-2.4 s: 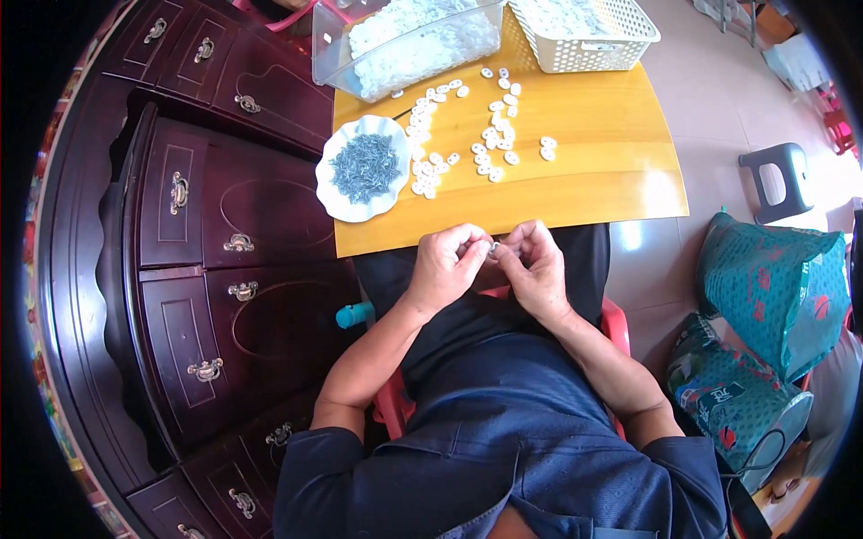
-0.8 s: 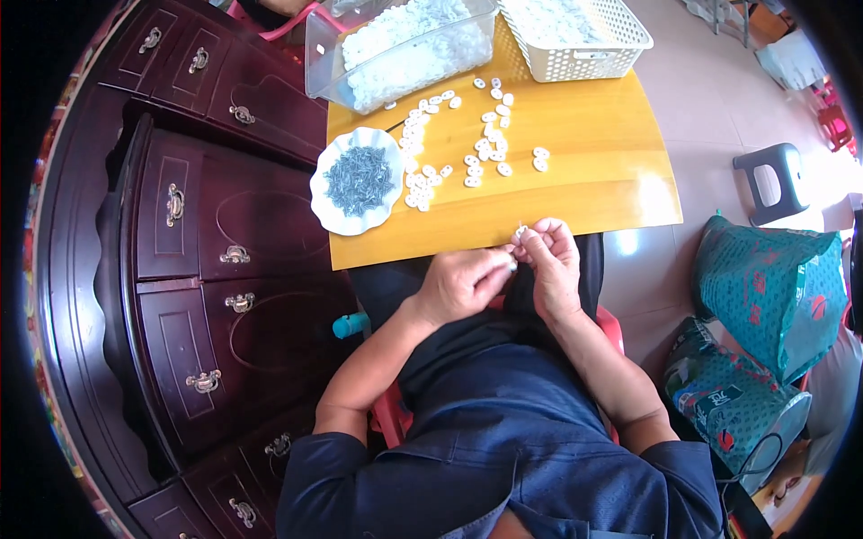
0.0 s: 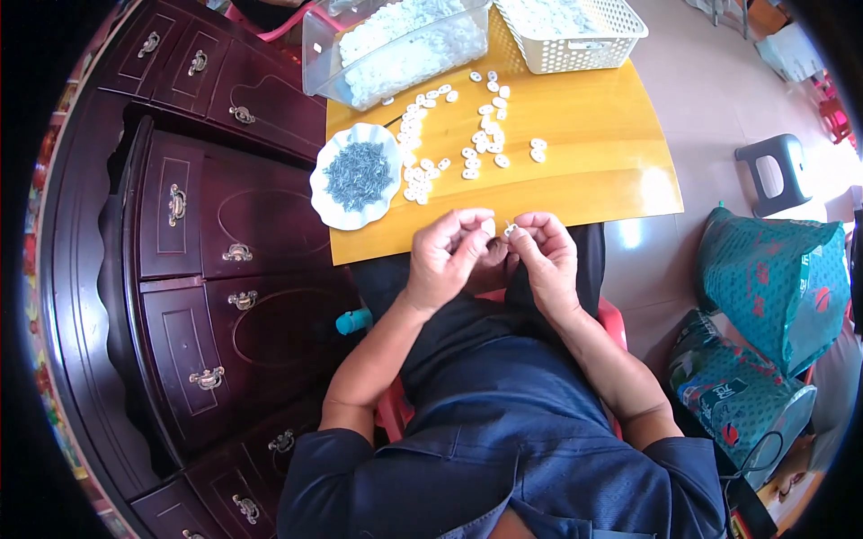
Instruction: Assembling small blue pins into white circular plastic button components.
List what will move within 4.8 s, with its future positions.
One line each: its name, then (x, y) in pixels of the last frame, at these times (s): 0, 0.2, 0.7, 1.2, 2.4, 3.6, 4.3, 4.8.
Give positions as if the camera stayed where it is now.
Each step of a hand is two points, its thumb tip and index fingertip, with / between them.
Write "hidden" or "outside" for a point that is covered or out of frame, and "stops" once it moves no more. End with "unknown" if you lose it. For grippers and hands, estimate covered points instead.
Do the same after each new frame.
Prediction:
white oval plastic button half: (510, 230) (501, 238) (495, 243) (498, 244) (493, 242) (491, 248) (497, 239) (497, 238)
white oval plastic button half: (488, 226) (478, 223) (485, 231) (488, 229) (492, 240) (491, 246) (497, 236) (497, 236)
left hand: (486, 235)/(490, 219) (471, 226)/(479, 213) (476, 233)/(484, 226) (480, 233)/(486, 225) (496, 252)/(499, 230) (491, 255)/(498, 232) (491, 247)/(484, 242) (491, 242)/(489, 246)
right hand: (519, 231)/(519, 222) (508, 239)/(505, 232) (505, 245)/(500, 236) (507, 245)/(502, 237) (501, 240)/(492, 243) (504, 240)/(491, 248) (508, 235)/(495, 245) (510, 232)/(496, 243)

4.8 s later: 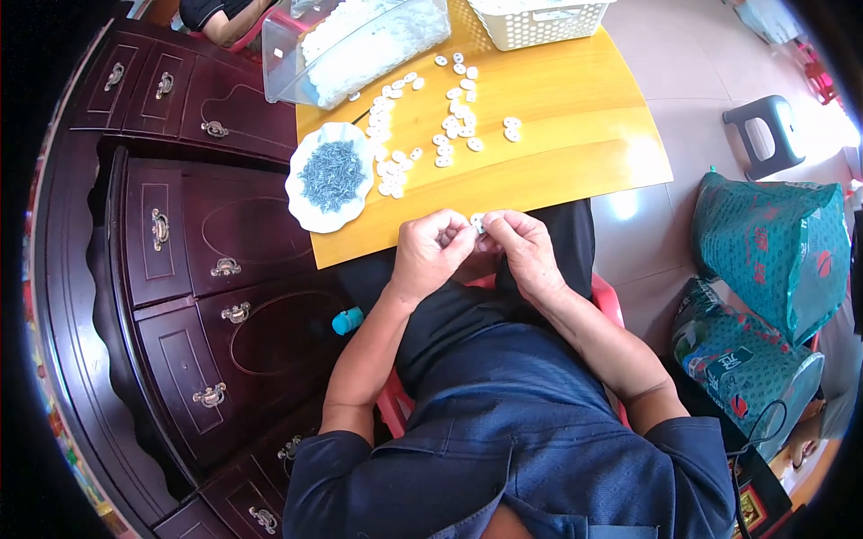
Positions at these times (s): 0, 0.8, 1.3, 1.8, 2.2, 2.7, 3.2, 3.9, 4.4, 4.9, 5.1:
white oval plastic button half: (477, 225) (474, 228) (472, 229) (473, 231) (471, 231) (471, 229) (472, 227) (474, 225) (490, 223) (480, 217) (468, 197)
white oval plastic button half: (477, 222) (475, 226) (473, 227) (473, 229) (472, 229) (472, 227) (473, 226) (475, 222) (489, 209) (499, 200) (499, 200)
left hand: (472, 230)/(470, 234) (477, 241)/(476, 207) (476, 238)/(477, 217) (479, 240)/(482, 210) (476, 238)/(480, 214) (476, 236)/(480, 215) (479, 233)/(481, 210) (477, 239)/(479, 216) (485, 226)/(480, 233) (476, 218)/(473, 225) (460, 204)/(453, 196)
right hand: (490, 217)/(477, 230) (485, 220)/(476, 232) (482, 223)/(475, 236) (482, 221)/(473, 232) (482, 225)/(473, 234) (484, 225)/(474, 233) (486, 222)/(476, 229) (488, 218)/(476, 226) (500, 208)/(488, 214) (512, 200)/(498, 204) (512, 201)/(498, 203)

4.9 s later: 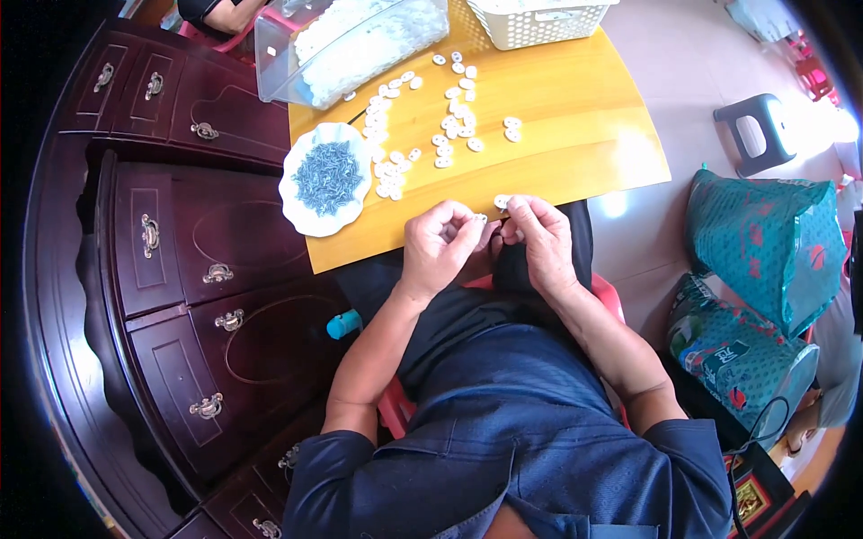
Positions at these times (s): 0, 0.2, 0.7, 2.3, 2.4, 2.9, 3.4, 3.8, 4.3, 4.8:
white oval plastic button half: (481, 218) (468, 198) (474, 175) (474, 175) (474, 175) (474, 175) (474, 175) (474, 175) (474, 175) (466, 168)
white oval plastic button half: (502, 201) (503, 201) (506, 198) (511, 192) (506, 191) (499, 201) (464, 190) (438, 182) stops
left hand: (478, 219)/(475, 227) (461, 205)/(453, 197) (504, 216)/(503, 209) (497, 200)/(493, 185) (497, 195)/(497, 181) (493, 204)/(496, 204) (456, 195)/(454, 195) (475, 219)/(474, 199) (461, 222)/(459, 217) (445, 215)/(446, 213)
right hand: (513, 201)/(499, 205) (514, 202)/(499, 204) (518, 201)/(502, 200) (525, 193)/(513, 191) (522, 194)/(510, 196) (509, 204)/(508, 215) (516, 202)/(517, 209) (500, 213)/(496, 221) (488, 185)/(497, 188) (481, 171)/(487, 168)

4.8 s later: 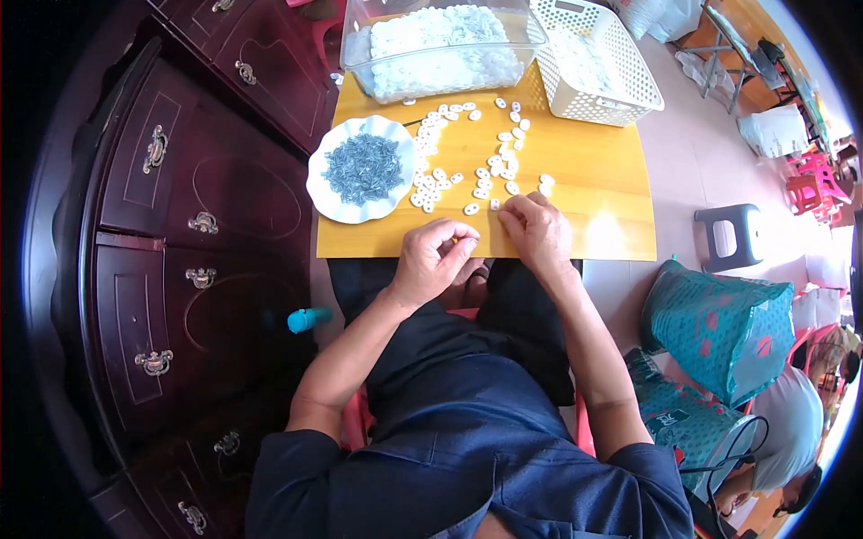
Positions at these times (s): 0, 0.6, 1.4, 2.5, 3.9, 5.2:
white oval plastic button half: (495, 205) (488, 203) (500, 242) (498, 246) (501, 240) (507, 238)
left hand: (471, 240)/(471, 239) (459, 238)/(460, 237) (489, 239)/(489, 239) (488, 244)/(488, 246) (485, 241)/(487, 232) (464, 211)/(459, 206)
right hand: (507, 212)/(511, 211) (490, 204)/(494, 196) (508, 241)/(502, 236) (502, 247)/(500, 249) (504, 242)/(503, 233) (513, 236)/(510, 233)

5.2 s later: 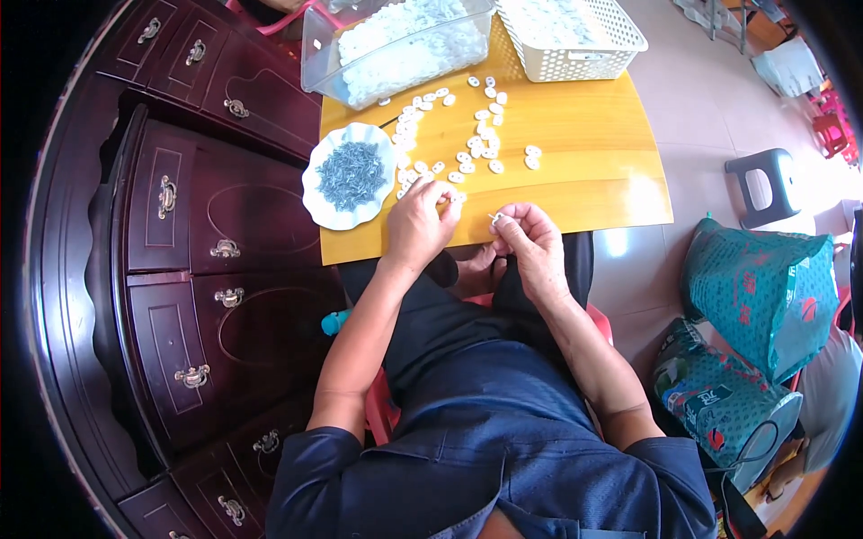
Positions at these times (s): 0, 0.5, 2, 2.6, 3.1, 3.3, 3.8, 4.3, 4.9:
white oval plastic button half: (496, 220) hidden (482, 235) (482, 235) (480, 234) (477, 235) (483, 231) (480, 236) (478, 237)
white oval plastic button half: (458, 197) (455, 198) (468, 227) (471, 228) (476, 231) (474, 234) (482, 229) (481, 235) (478, 236)
left hand: (453, 199)/(448, 195) (454, 199)/(450, 191) (468, 238)/(473, 218) (472, 237)/(477, 217) (477, 244)/(481, 226) (480, 247)/(486, 227) (490, 240)/(487, 202) (486, 248)/(485, 219) (482, 247)/(485, 223)

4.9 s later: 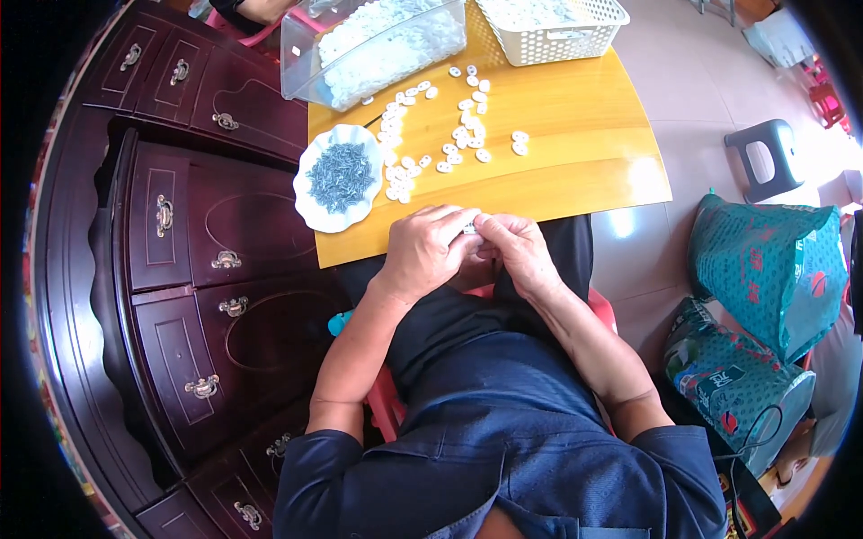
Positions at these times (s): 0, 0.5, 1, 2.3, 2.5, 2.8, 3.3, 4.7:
left hand: (474, 238)/(475, 214) (478, 237)/(478, 212) (474, 227)/(480, 211) (426, 158)/(421, 159) (452, 176)/(445, 178) (466, 234)/(461, 228) (352, 216)/(350, 204) (361, 224)/(354, 210)

